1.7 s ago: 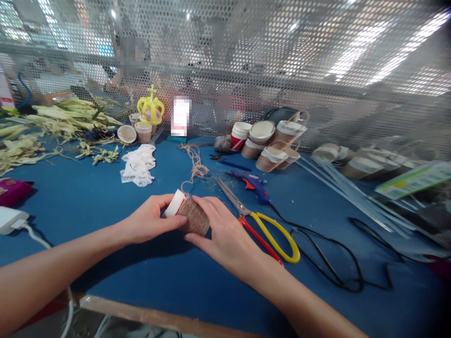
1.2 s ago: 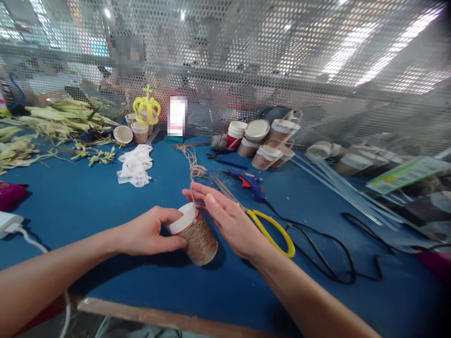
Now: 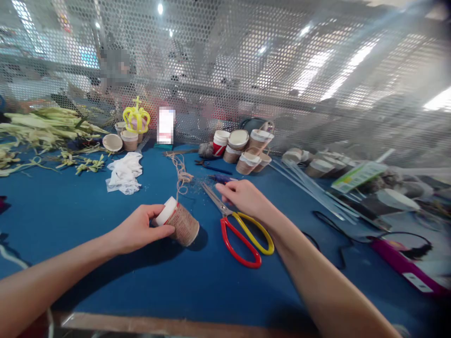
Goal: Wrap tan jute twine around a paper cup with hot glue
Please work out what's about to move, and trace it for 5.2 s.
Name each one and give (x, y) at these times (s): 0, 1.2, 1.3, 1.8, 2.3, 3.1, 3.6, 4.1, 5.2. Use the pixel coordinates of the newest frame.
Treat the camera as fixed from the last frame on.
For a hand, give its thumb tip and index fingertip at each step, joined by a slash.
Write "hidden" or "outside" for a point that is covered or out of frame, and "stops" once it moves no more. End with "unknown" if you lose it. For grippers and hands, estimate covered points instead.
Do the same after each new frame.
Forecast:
twine-wrapped paper cup: (179, 223) (184, 233) (182, 230) (180, 226) (180, 220) (178, 216) stops
blue hot glue gun: (227, 180) (227, 180) (227, 180) (233, 184) (241, 178) (217, 222) (219, 221) (221, 220) hidden
left hand: (176, 228)/(179, 222) (178, 235)/(177, 209) (177, 233)/(176, 206) (175, 229)/(174, 203) (176, 227)/(175, 201) (173, 222)/(167, 223) (172, 223)/(169, 221) (172, 223)/(173, 211) (171, 224)/(173, 198)
right hand: (216, 187)/(221, 202) (208, 175)/(211, 187) (235, 168)/(230, 174) (238, 185)/(243, 191) (234, 190)/(238, 194) (213, 228)/(209, 236) stops

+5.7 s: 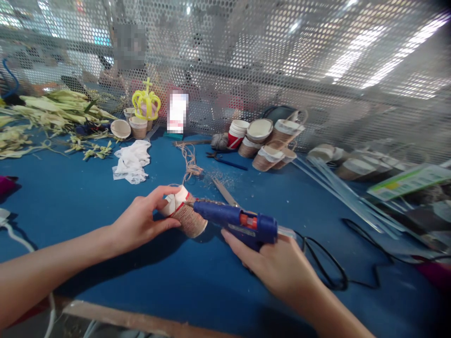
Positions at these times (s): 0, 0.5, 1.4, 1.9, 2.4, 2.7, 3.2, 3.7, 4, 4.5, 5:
blue hot glue gun: (241, 223) (230, 237) (242, 208) (241, 206) (239, 220) (231, 229) (243, 207) (239, 200) (244, 204) (241, 218) (239, 219)
left hand: (178, 220)/(181, 192) (177, 219)/(180, 209) (177, 219)/(180, 191) stops
right hand: (229, 225)/(223, 234) (223, 241)/(221, 243) (229, 216)/(224, 220) (230, 217)/(226, 223) (231, 224)/(223, 233) (223, 233)/(221, 242) (229, 215)/(225, 220) (225, 213)/(224, 225) (227, 212)/(226, 228) (226, 224)/(223, 232) (226, 223)/(220, 232)

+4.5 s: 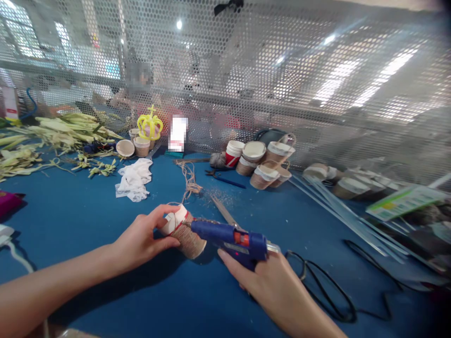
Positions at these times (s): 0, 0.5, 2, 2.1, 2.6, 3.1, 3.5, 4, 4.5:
twine-wrapped paper cup: (186, 233) (186, 234) (190, 239) (190, 239) (191, 241) (190, 246) (192, 251) (194, 255) (193, 251)
blue hot glue gun: (235, 240) (234, 242) hidden (250, 205) stops
left hand: (178, 239)/(181, 211) (178, 240)/(182, 211) (177, 245)/(188, 221) (179, 249)/(191, 228) (180, 250)/(190, 227) (182, 249)/(184, 212) (181, 256)/(185, 219) (179, 262)/(185, 224) (177, 261)/(184, 219)
right hand: (224, 245)/(221, 254) (224, 245)/(218, 253) (222, 190)/(221, 201) (202, 191)/(198, 208) (175, 212)/(176, 223) (201, 205)/(200, 211) (198, 210)/(199, 218) (195, 212)/(199, 223) (198, 212)/(201, 227)

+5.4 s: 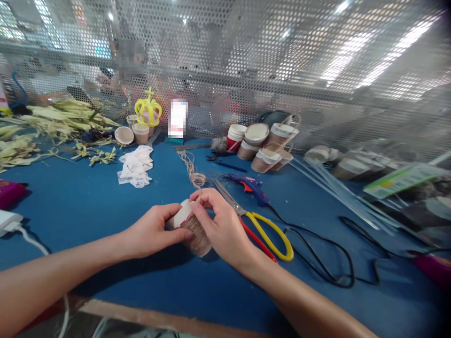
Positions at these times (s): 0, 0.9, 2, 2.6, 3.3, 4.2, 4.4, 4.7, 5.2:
twine-wrapped paper cup: (192, 228) (193, 228) (179, 195) (193, 221) (204, 257) (201, 241) (200, 235) (198, 226) (194, 219)
blue hot glue gun: (251, 186) (251, 186) (251, 186) (251, 186) (251, 186) (251, 186) (251, 184) (248, 175) (251, 216)
tan jute twine: (195, 176) (196, 176) (193, 174) (193, 174) (167, 166) (173, 160) stops
left hand: (192, 232)/(184, 229) (192, 234)/(183, 232) (173, 191)/(174, 187) (186, 220)/(183, 218) (196, 257)/(199, 255) (197, 242)/(196, 237) (195, 237)/(193, 233) (192, 230)/(191, 228) (190, 222)/(192, 220)
right hand: (195, 202)/(197, 211) (195, 201)/(197, 206) (193, 221)/(194, 218) (206, 195)/(197, 213) (163, 153)/(159, 159) (258, 150)/(254, 163) (251, 181)/(251, 181) (248, 188)/(249, 184) (231, 228)/(238, 237)

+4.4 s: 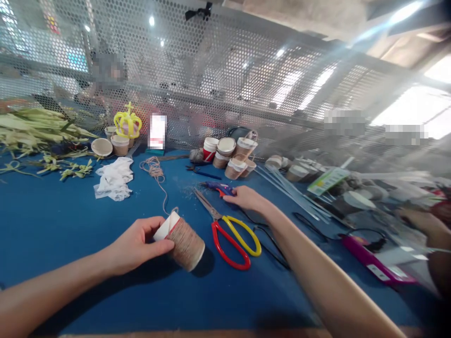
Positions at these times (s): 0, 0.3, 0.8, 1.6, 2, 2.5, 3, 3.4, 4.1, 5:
twine-wrapped paper cup: (181, 241) (179, 232) (175, 226) stops
blue hot glue gun: (224, 190) (220, 181) (222, 217) (217, 230) (219, 228) (217, 230) (222, 223) (221, 224) (222, 220) (215, 239)
left hand: (176, 244)/(175, 240) (173, 237)/(172, 235) (172, 230)/(173, 228) (173, 231)/(177, 216) (172, 234)/(178, 214) (171, 234)/(177, 214) (170, 236)/(175, 213) stops
right hand: (225, 187)/(224, 187) (222, 193)/(223, 190) (208, 231)/(214, 238) (208, 241)/(209, 244) (210, 237)/(210, 244) (215, 234)/(209, 241) (213, 232)/(214, 240) (213, 232)/(211, 240) (213, 230)/(212, 236) (212, 243)/(208, 256)

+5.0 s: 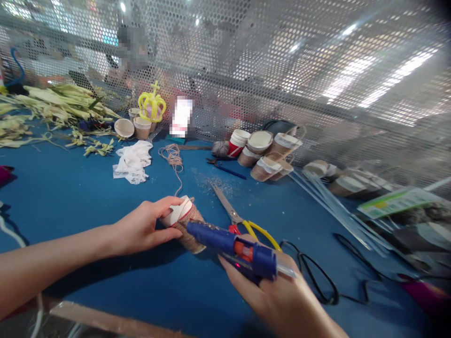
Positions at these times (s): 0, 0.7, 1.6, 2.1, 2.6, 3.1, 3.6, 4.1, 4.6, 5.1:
twine-wrapped paper cup: (187, 224) (190, 227) (190, 226) (191, 226) (188, 225) (191, 226) (190, 227) (190, 227) (191, 229) (181, 243)
blue hot glue gun: (237, 250) (251, 237) (249, 228) (249, 233) (243, 245) (251, 233) (269, 198) (244, 188) (249, 190) (249, 190)
left hand: (180, 231)/(189, 210) (181, 233)/(191, 207) (181, 231)/(189, 206) (180, 233)/(188, 206) (181, 233)/(191, 208) (181, 234)/(189, 207) (181, 232)/(187, 207) (179, 232)/(187, 211) (178, 233)/(191, 211) (172, 238)/(191, 220)
right hand: (231, 252)/(225, 266) (230, 242)/(230, 250) (235, 231)/(228, 232) (230, 237)/(230, 241) (228, 249)/(227, 260) (231, 238)/(234, 248) (252, 207)/(266, 225) (243, 186)/(243, 184) (205, 203)/(198, 206) (220, 213)/(220, 221)

